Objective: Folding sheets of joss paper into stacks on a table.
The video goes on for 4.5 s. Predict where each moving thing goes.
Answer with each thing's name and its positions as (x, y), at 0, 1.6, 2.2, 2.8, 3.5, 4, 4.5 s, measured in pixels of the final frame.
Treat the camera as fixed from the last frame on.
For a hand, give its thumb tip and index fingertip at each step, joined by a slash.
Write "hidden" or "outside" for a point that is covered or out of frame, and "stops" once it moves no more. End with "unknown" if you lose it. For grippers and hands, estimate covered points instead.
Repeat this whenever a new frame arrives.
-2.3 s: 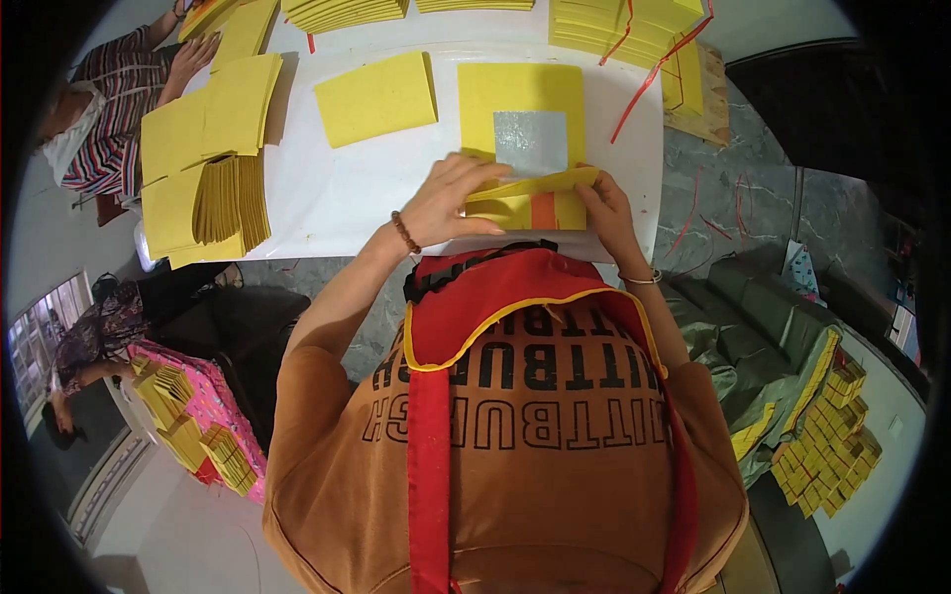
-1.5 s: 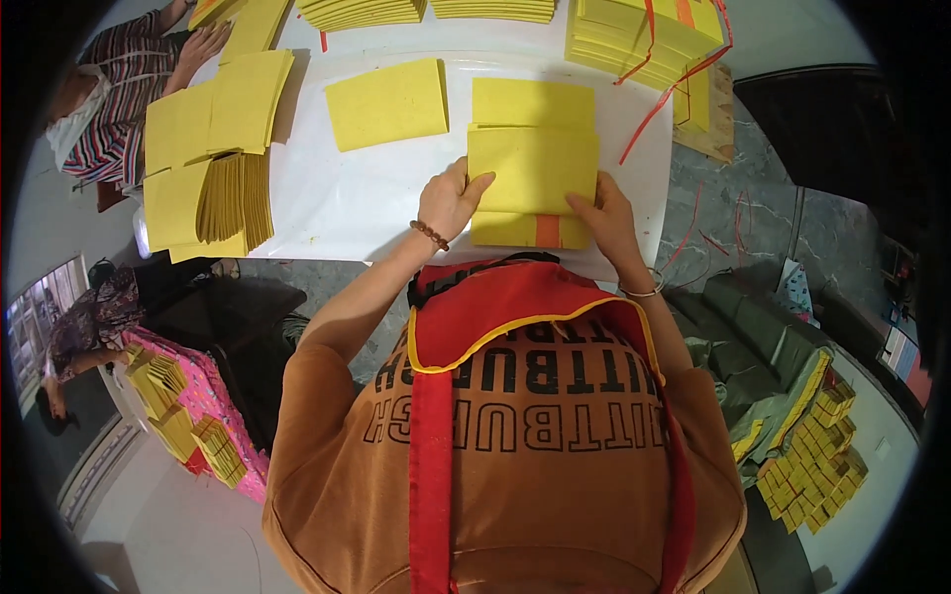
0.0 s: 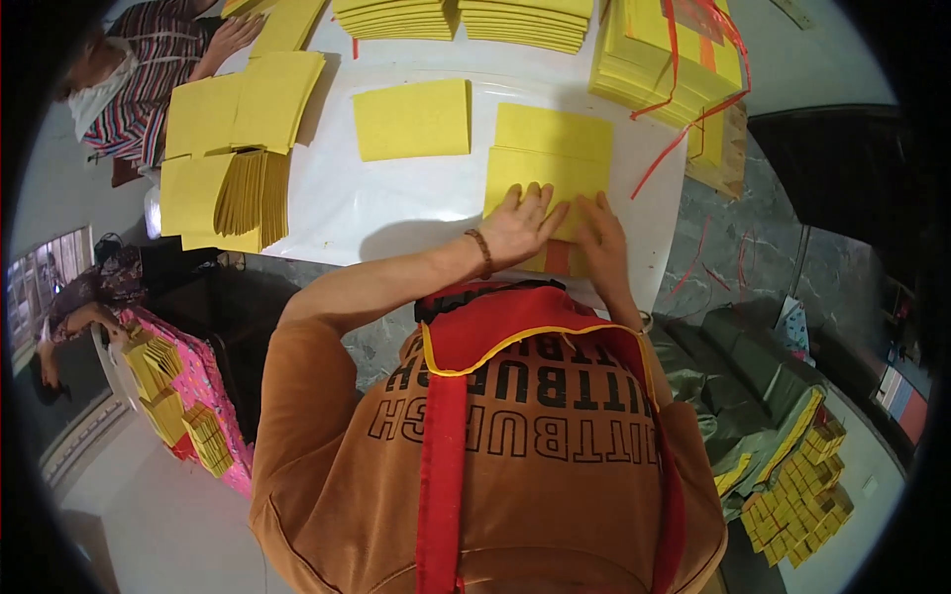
yellow joss paper bunch with silver foil: (547, 189) (419, 120) stops
left hand: (539, 228)/(563, 197) (515, 254)/(529, 231) (523, 250)/(523, 246) (525, 247)/(524, 241) (521, 230)/(520, 231) (520, 249)/(540, 237) (518, 269)/(545, 246)
right hand: (582, 224)/(588, 195) (603, 239)/(610, 218) (601, 231)/(591, 229) (606, 230)/(593, 229) (608, 231)/(600, 221) (588, 241)/(595, 227) (593, 238)/(596, 227)

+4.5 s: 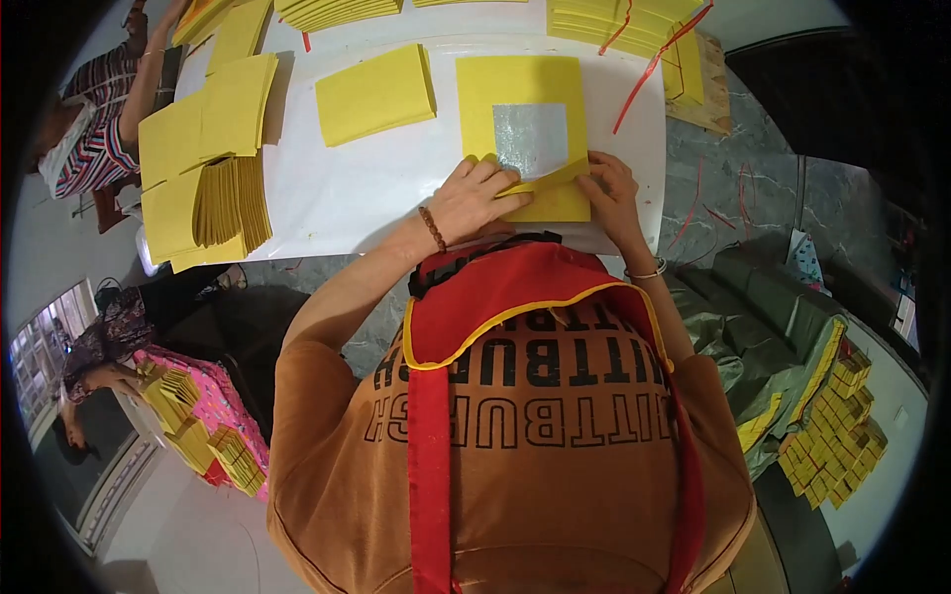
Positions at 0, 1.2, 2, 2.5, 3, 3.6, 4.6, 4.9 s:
left hand: (506, 226)/(529, 196) (510, 202)/(513, 193) (512, 224)/(532, 197) (513, 224)/(531, 197) (512, 208)/(524, 190) (471, 176)/(483, 153) (472, 147)/(463, 158) (467, 143)/(457, 140)
right hand: (580, 181)/(581, 170) (584, 179)/(583, 164) (586, 176)/(582, 163) (586, 177)/(583, 164) (592, 173)/(583, 161) (564, 175)/(579, 150) (563, 154)/(577, 130) (562, 152)/(574, 133)

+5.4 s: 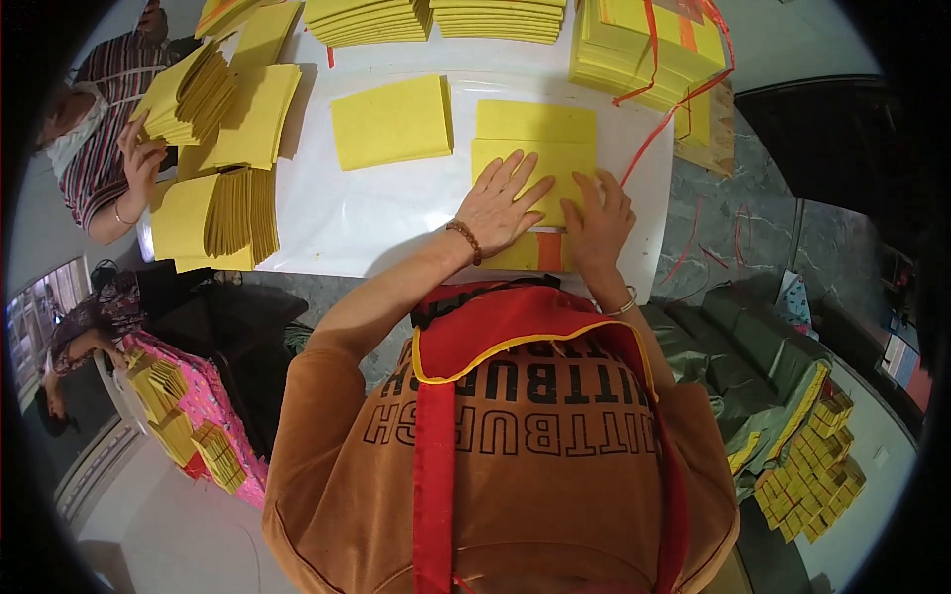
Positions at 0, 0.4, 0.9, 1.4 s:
yellow joss paper bunch with silver foil: (535, 183) (536, 180) (526, 142) (396, 116)
left hand: (540, 215)/(551, 179) (532, 224)/(545, 179) (495, 170)/(520, 130) (396, 152)/(416, 113)
right hand: (564, 203)/(578, 176) (545, 223)/(562, 185) (655, 184)/(626, 165) (633, 195)/(607, 185)

